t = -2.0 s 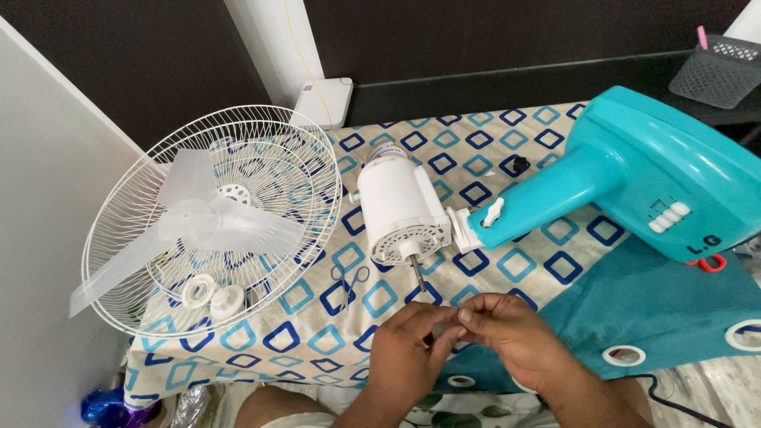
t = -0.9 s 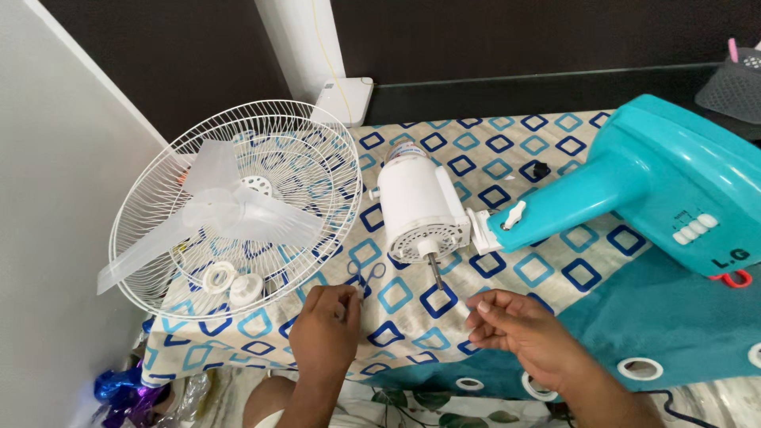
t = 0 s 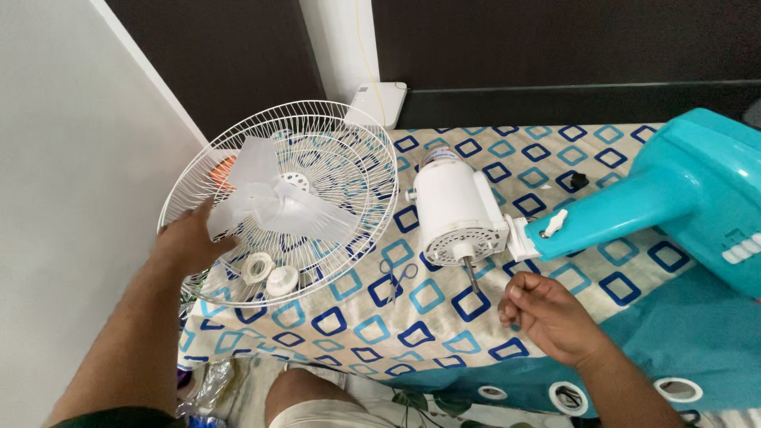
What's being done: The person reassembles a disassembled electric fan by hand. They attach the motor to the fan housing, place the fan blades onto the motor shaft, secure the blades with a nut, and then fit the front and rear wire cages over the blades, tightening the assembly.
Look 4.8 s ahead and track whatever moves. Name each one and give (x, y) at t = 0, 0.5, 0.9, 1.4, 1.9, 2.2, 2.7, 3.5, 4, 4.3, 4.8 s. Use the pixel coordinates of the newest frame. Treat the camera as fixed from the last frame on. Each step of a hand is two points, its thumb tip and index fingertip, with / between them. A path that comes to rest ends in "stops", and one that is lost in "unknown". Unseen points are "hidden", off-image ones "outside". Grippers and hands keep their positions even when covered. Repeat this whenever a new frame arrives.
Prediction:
translucent three-blade fan propeller: (253, 202) (320, 178) (462, 194) (566, 115) (517, 80) (374, 129) (132, 225) (103, 278) (104, 302) (75, 310) (68, 311)
white plastic ring lock nut: (257, 266) (257, 266) (257, 266) (257, 266) (257, 266) (257, 266) (257, 266) (257, 266) (277, 281) (288, 290) (296, 286)
left hand: (238, 244)/(208, 196) (283, 225)/(261, 170) (396, 236)/(399, 154) (446, 305)/(444, 271) (436, 308)/(435, 277) (318, 258)/(306, 222) (70, 350)/(95, 314) (84, 394)/(100, 357) (91, 411)/(105, 376) (69, 425)/(84, 386) outside/(76, 392)
right hand: (511, 289)/(511, 299) (558, 300)/(512, 296) (542, 292)/(528, 257) (579, 163)/(603, 116) (551, 146)/(570, 106) (474, 198)/(463, 147) (342, 228)/(337, 213) (275, 319)/(292, 286) (276, 320)/(283, 277) (281, 320)/(292, 289) (297, 305)/(302, 286)

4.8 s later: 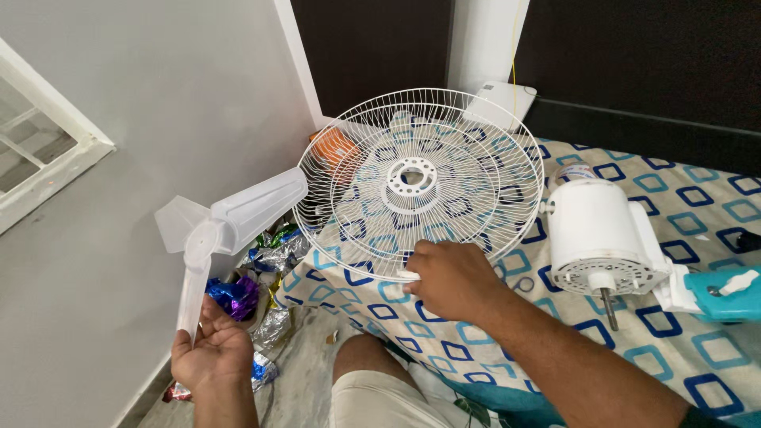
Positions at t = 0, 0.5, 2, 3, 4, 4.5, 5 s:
translucent three-blade fan propeller: (209, 235) (208, 236) (362, 190) (413, 200) stops
white wire rear fan guard with hub: (411, 178) (419, 185) (500, 24) (388, 170) (279, 178) (424, 161) (680, 178)
white plastic ring lock nut: (408, 275) (432, 273) (653, 146) (453, 278) (412, 256) stops
white plastic blade cap: hidden hidden hidden hidden (450, 277) (435, 253) (435, 253)
left hand: (178, 334)/(195, 306) (176, 333)/(192, 303) (287, 230)/(314, 225) (295, 240)/(303, 205) (201, 292)/(222, 254) (350, 301)/(349, 227) (596, 365)/(603, 294)
right hand: (409, 293)/(416, 277) (422, 298)/(437, 269) (600, 133)/(644, 150) (453, 302)/(455, 275) (432, 289)/(442, 252) (619, 299)/(608, 251) outside

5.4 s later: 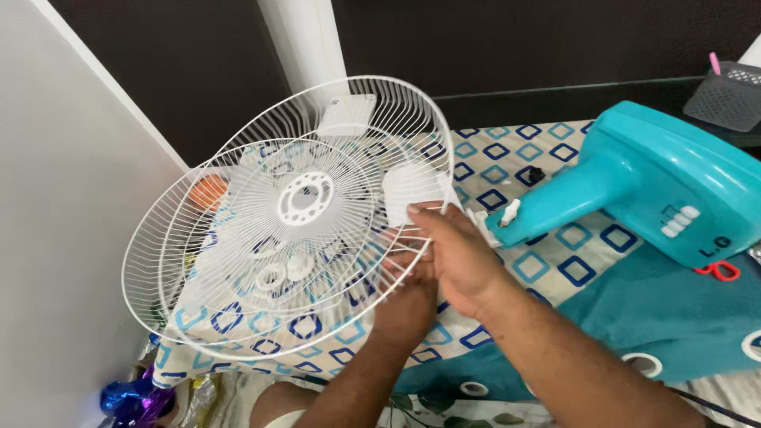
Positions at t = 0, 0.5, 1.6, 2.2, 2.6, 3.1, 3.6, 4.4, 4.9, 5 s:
white wire rear fan guard with hub: (306, 199) (256, 233) (256, 216) stops
teal fan stand with white motor: (565, 200) (558, 204) (557, 190) (562, 163) (570, 157) (570, 164) (569, 168) (571, 157) (575, 169) (575, 166)
left hand: (435, 283)/(437, 260) (435, 285)/(446, 252) (429, 225)/(443, 223) (439, 180)/(447, 181) (443, 169)/(445, 177) (456, 152)/(453, 164) (455, 153)/(443, 136) (464, 208)/(398, 145) (459, 207)/(393, 136) (457, 207)/(394, 139)
right hand: (417, 213)/(404, 208) (352, 237)/(350, 245) (576, 198)/(552, 180) (611, 150)/(566, 148) (593, 146)/(573, 144) (564, 156)/(572, 158) (570, 168)/(555, 178) (523, 225)/(546, 212) (623, 166)/(596, 170) (622, 165)/(596, 170)

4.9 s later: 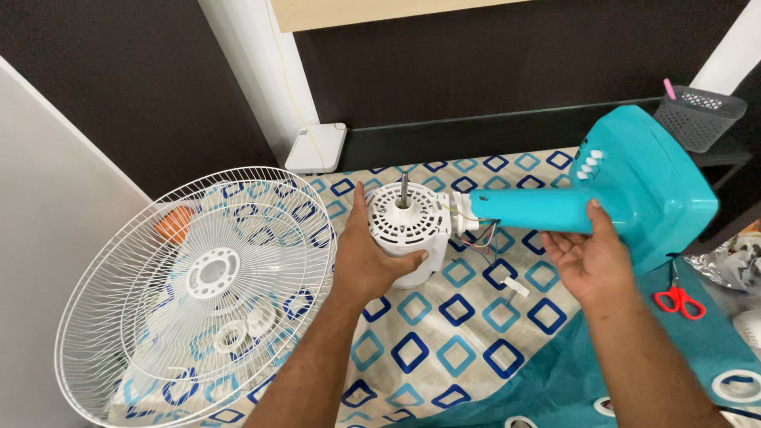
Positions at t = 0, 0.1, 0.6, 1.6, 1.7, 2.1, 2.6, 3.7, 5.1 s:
white wire rear fan guard with hub: (213, 273) (213, 273) (213, 273) (213, 273) (213, 273) (211, 273) (208, 264) (406, 179) (405, 213)
left hand: (427, 257)/(354, 182) (425, 257)/(355, 183) (426, 265)/(364, 186) (367, 313)/(331, 261) (338, 325)/(301, 275) (304, 345)/(291, 324) (264, 341)/(261, 328) (341, 368)/(335, 315) (229, 283)/(274, 252)
right hand: (594, 202)/(567, 203) (592, 201)/(568, 203) (596, 209)/(557, 216) (517, 257)/(532, 244) (501, 263)/(518, 246) (468, 271)/(468, 258) (481, 277)/(495, 259) (579, 263)/(587, 184) (563, 289)/(532, 271)

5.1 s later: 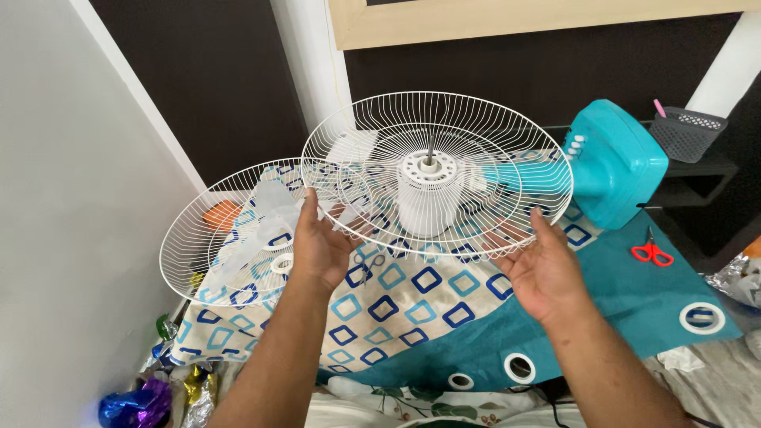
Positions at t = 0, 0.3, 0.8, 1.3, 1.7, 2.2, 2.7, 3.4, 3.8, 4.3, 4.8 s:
left hand: (308, 195)/(333, 190) (319, 196)/(336, 191) (290, 177)/(317, 180) (297, 171)/(321, 174) (302, 164)/(312, 163) (298, 168)/(310, 173) (309, 169)/(318, 172) (323, 188)/(323, 172) (315, 187)/(307, 181) (263, 213)/(265, 209) (299, 277)/(297, 256)
right hand: (538, 213)/(518, 208) (534, 215)/(511, 209) (530, 217)/(499, 216) (566, 172)/(531, 177) (548, 178)/(542, 168) (546, 186)/(547, 172) (553, 190)/(548, 176) (567, 172)/(542, 172) (598, 180)/(536, 175) (492, 224)/(460, 234) (349, 293)/(348, 299)

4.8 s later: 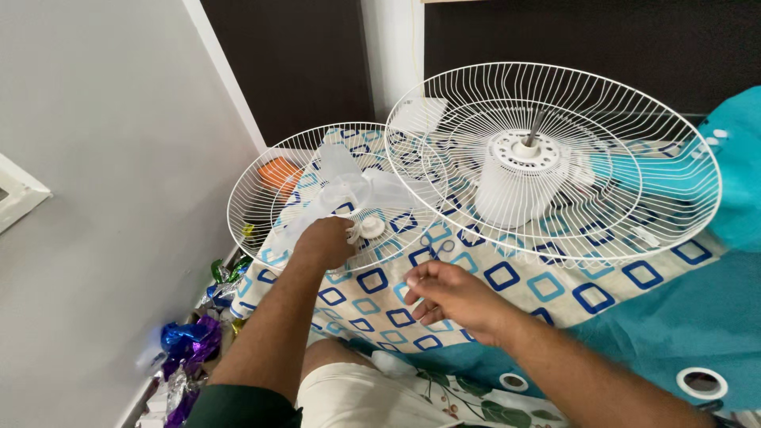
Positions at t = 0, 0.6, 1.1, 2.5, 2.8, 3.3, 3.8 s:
white wire rear fan guard with hub: (526, 152) (526, 152) (526, 152) (518, 173) stops
white plastic ring lock nut: (352, 232) (347, 152) (565, 153) (519, 152) stops
left hand: (353, 252)/(352, 229) (327, 155)/(335, 149) (549, 134)/(551, 120) (507, 196)/(497, 153) (506, 197)/(494, 150) (504, 195)/(490, 162) (506, 200)/(494, 154)
right hand: (413, 281)/(408, 285) (450, 354)/(426, 312) (550, 196)/(555, 129) (516, 182)/(518, 148) (523, 175)/(512, 148) (509, 171)/(525, 155) (509, 178)/(520, 155)

